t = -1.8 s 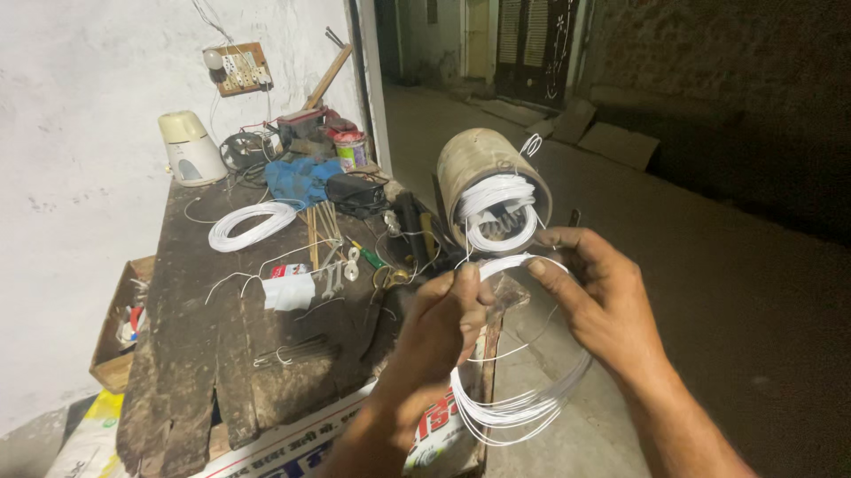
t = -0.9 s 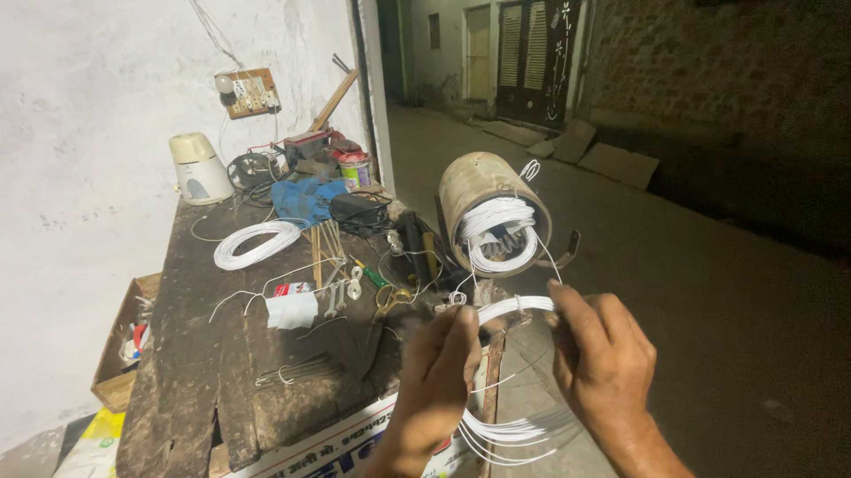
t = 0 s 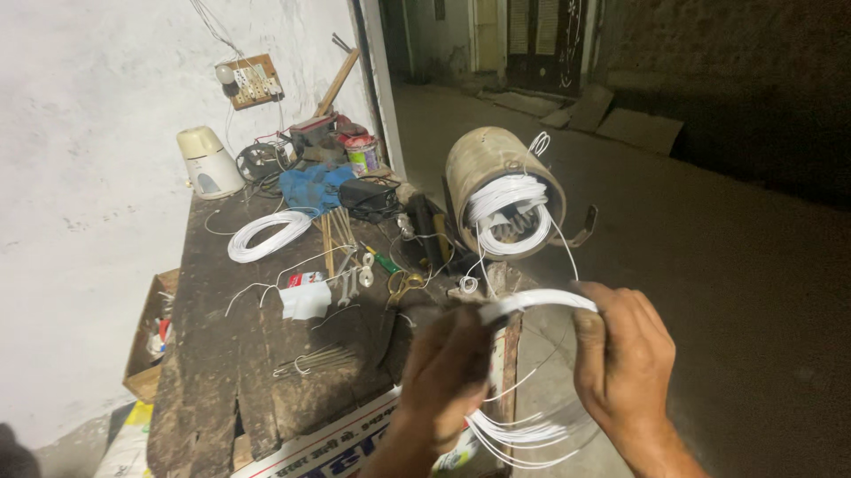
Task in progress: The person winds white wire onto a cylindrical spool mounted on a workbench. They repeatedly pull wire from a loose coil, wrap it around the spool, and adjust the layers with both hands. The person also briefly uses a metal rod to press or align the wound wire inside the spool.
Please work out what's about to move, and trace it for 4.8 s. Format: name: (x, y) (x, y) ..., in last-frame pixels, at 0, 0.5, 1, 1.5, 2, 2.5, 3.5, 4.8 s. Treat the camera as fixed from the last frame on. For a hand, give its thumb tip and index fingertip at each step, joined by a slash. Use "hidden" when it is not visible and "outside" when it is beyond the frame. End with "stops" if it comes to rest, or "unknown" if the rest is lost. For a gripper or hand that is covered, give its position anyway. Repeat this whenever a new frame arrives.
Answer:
white wire coil: (535, 369) (536, 377) (523, 380) (528, 391) (526, 383) (516, 377) (492, 391) (543, 373)
left hand: (465, 319)/(478, 351) (525, 430)/(535, 316) (419, 399)/(479, 286) (508, 387)/(514, 282) (547, 369)/(542, 297) (498, 332)/(520, 296) (454, 328)/(491, 304) (550, 362)/(551, 258)
right hand: (577, 305)/(580, 294) (564, 308)/(543, 311) (657, 396)/(626, 362) (589, 452)/(617, 374) (576, 459)/(610, 403) (585, 448)/(586, 406) (584, 314)/(565, 310) (591, 461)/(596, 393)

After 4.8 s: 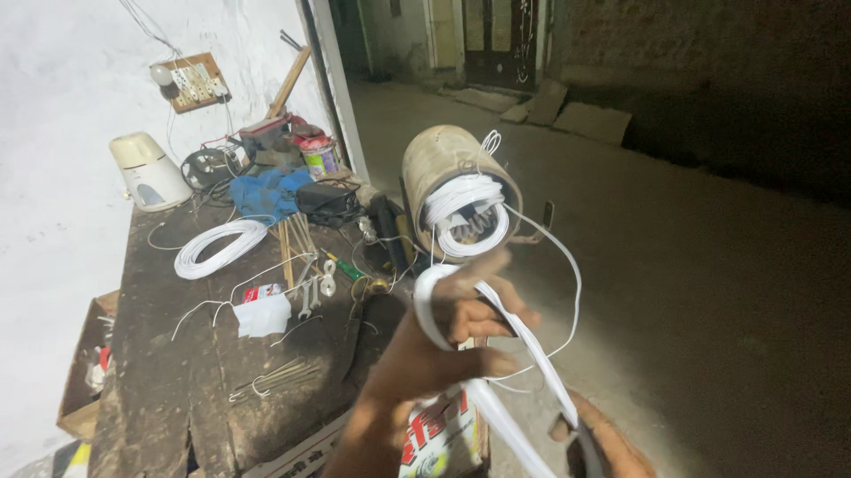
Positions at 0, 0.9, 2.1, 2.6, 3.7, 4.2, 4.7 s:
white wire coil: (503, 378) (483, 368) (517, 330) (496, 321) (495, 311) (491, 313) (487, 309)
left hand: (507, 371)/(505, 260) (431, 288)/(468, 245) (403, 268)/(385, 247) (419, 302)/(395, 266) (422, 270)/(425, 262) (422, 267)/(422, 263) (425, 258)/(425, 257)
right hand: (555, 461)/(556, 392) (494, 322)/(506, 311) (491, 234)/(503, 233) (486, 232)/(500, 232) (510, 237)/(500, 218) (513, 248)/(506, 226) (509, 245)/(504, 225)

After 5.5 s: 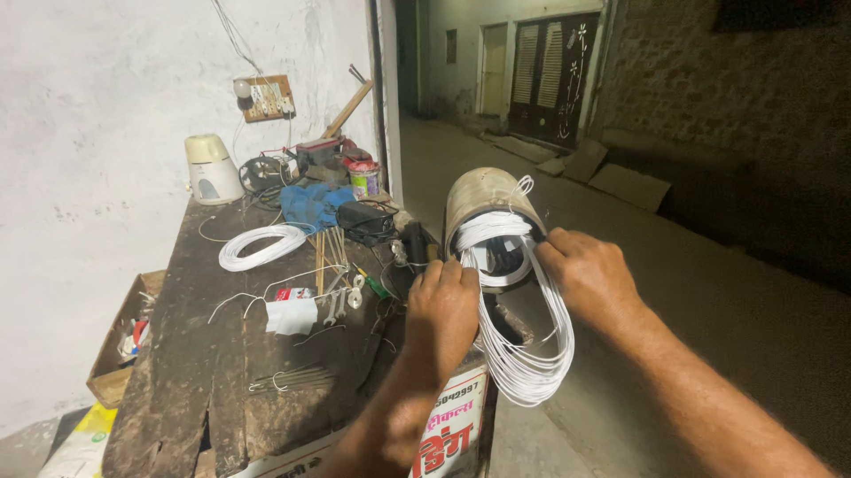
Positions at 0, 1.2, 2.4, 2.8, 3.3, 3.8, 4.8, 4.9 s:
white wire coil: (519, 329) (509, 316) (524, 314) (518, 305) (519, 307) (522, 282) (509, 273) (510, 275)
left hand: (463, 289)/(466, 283) (461, 278)/(464, 269) (465, 306)/(474, 282) (461, 294)/(471, 277) (483, 314)/(498, 294) (483, 283)/(489, 276) (499, 279)/(493, 269) (504, 278)/(495, 269)
right hand: (543, 270)/(550, 260) (541, 269)/(545, 257) (547, 283)/(541, 265) (539, 266)/(543, 263) (560, 300)/(550, 290) (566, 271)/(542, 255) (536, 272)/(512, 257) (532, 273)/(513, 259)

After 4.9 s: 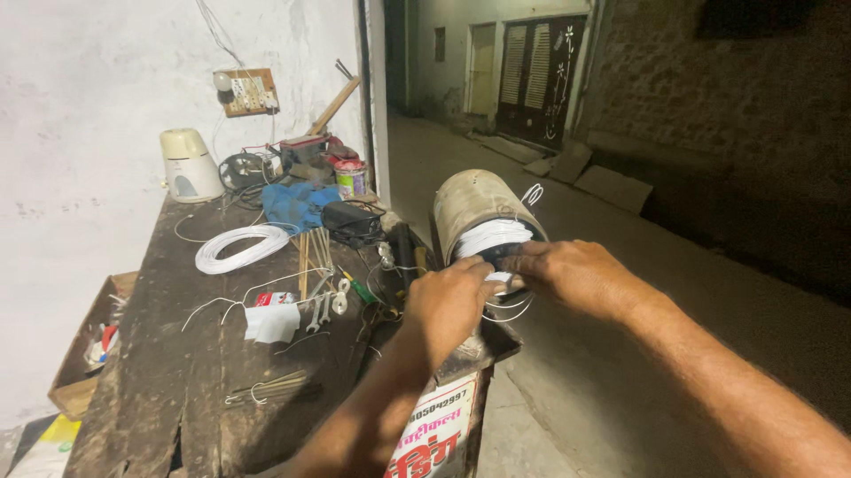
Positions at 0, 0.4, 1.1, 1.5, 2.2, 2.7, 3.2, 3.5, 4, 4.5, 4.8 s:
white wire coil: (500, 279) (505, 281) (487, 272) (501, 271) (501, 271) (501, 271) (501, 271) (501, 271) (501, 271) (501, 271) (465, 253)
beige cylindrical motor stator (spool): (488, 227) (488, 227) (488, 227) (488, 227) (488, 227) (487, 225) (509, 213) (500, 219) (485, 210) (483, 202) (493, 198)
metal swivel cradle with handle: hidden hidden hidden hidden (516, 289) (499, 290) (474, 254) (467, 259) (436, 269) (471, 277) (471, 277)
left hand: (497, 285)/(487, 274) (500, 276)/(494, 272) (497, 318)/(487, 284) (492, 324)/(483, 288) (352, 382)/(346, 364) (372, 366)/(369, 355) (392, 264)/(377, 234) (407, 270)/(401, 241) (494, 323)/(484, 280) (436, 250)/(442, 250) (476, 226)/(444, 178)
right hand: (526, 279)/(505, 264) (538, 278)/(517, 258) (527, 287)/(526, 254) (538, 321)/(547, 283) (564, 299)/(573, 281) (547, 273)/(543, 278) (631, 323)/(630, 324) (675, 420)/(670, 419) (608, 354)/(607, 339) (477, 275)/(479, 243) (474, 271)/(478, 259)

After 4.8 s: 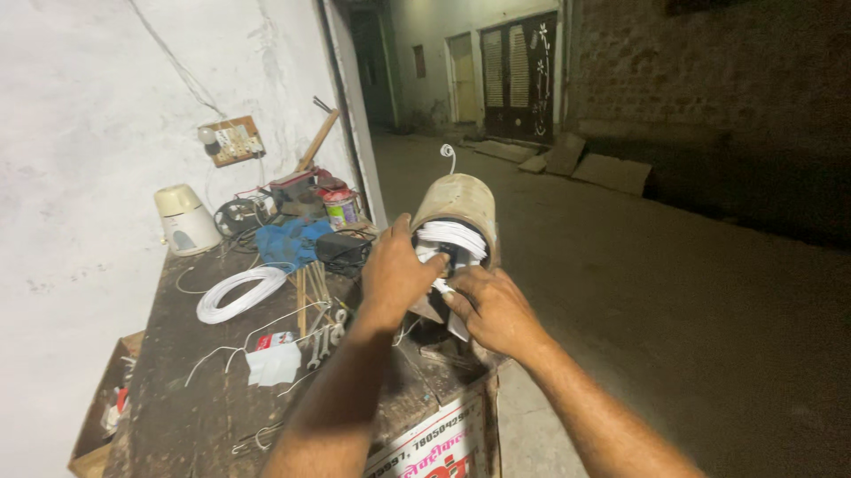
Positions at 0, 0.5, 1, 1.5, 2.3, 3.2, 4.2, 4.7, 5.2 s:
white wire coil: (443, 283) (444, 296) (462, 296) (462, 291) (455, 295) (458, 293) (443, 287) (454, 290) (456, 286)
beige cylindrical motor stator (spool): (455, 228) (469, 234) (459, 234) (444, 230) (438, 238) (446, 236) (458, 233) stops
creased white insulation sheet: (459, 323) (459, 323) (459, 323) (481, 333) (476, 342) (472, 332) (408, 375) stops
left hand: (443, 258)/(406, 217) (434, 265)/(423, 234) (454, 270)/(424, 229) (448, 314)/(446, 287) (456, 318)/(428, 295) (450, 315)/(437, 290) (381, 360)/(378, 322) (449, 300)/(442, 281) (440, 292)/(430, 289)
right hand: (447, 302)/(452, 289) (450, 316)/(452, 294) (475, 314)/(468, 293) (466, 313)/(463, 280) (479, 317)/(473, 289) (468, 327)/(503, 289) (470, 379)/(471, 369) (475, 307)/(479, 293) (474, 305)/(479, 291)

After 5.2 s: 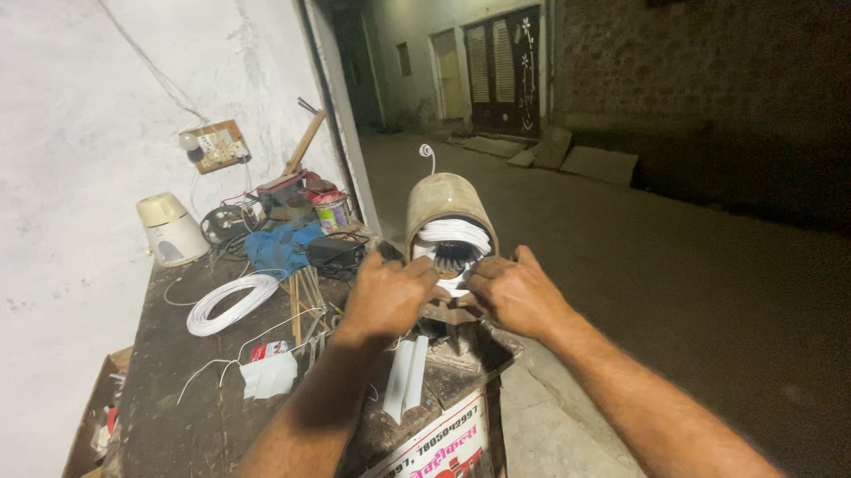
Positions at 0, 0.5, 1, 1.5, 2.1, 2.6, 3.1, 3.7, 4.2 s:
white wire coil: (452, 284) (454, 288) (455, 283) (451, 281) (452, 275) (452, 272) (435, 268) stops
left hand: (436, 291)/(425, 287) (444, 298)/(434, 290) (441, 296)/(440, 275) (434, 297)/(423, 210) (436, 286)/(421, 217) (434, 275)/(421, 216) (421, 261)/(422, 213) (433, 257)/(418, 259) (423, 262)/(414, 260)
right hand: (471, 302)/(475, 287) (459, 307)/(467, 283) (458, 299)/(471, 282) (465, 307)/(493, 217) (463, 293)/(491, 224) (458, 284)/(492, 223) (448, 279)/(451, 271) (447, 283)/(445, 270) (457, 288)/(454, 278)

